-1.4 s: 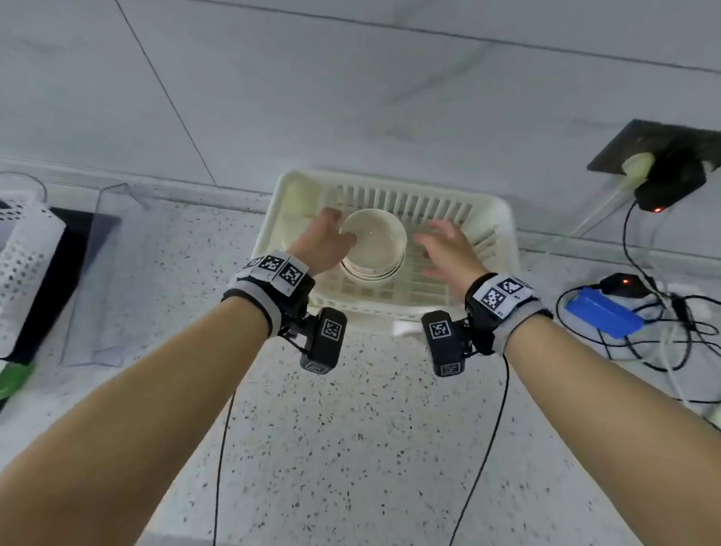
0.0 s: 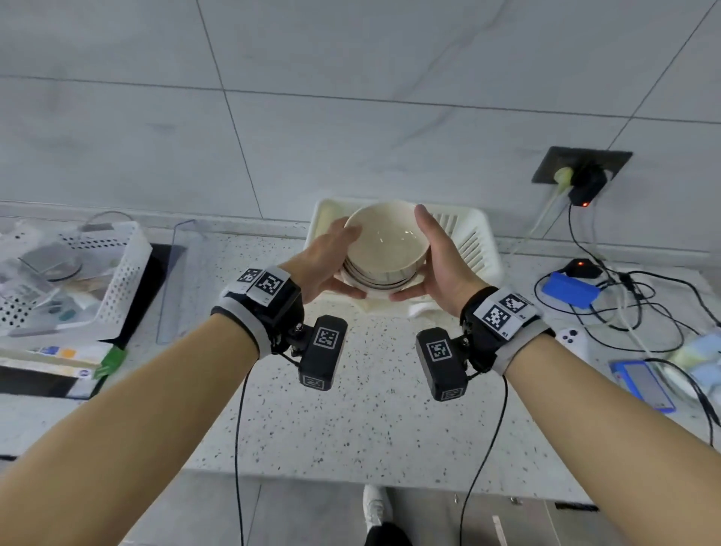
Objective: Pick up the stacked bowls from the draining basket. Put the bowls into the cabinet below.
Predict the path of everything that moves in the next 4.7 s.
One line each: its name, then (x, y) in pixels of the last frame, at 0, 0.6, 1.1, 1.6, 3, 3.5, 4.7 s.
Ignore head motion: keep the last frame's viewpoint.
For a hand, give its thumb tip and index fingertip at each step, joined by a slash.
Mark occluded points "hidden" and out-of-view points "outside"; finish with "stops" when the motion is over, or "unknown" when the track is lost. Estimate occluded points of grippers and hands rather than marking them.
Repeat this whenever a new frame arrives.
stack of cream ceramic bowls: (385, 245) (363, 447) outside (412, 506) (402, 442) (402, 441) (402, 432)
left hand: (360, 227)/(362, 226) (331, 417)/(341, 404) outside (396, 493)/(399, 489) (400, 456)/(392, 421) (398, 450)/(393, 420) (401, 443)/(394, 410)
right hand: (418, 208)/(387, 229) (397, 403)/(363, 426) outside (431, 491)/(419, 486) (402, 451)/(417, 420) (402, 448)/(415, 420) (402, 436)/(419, 408)

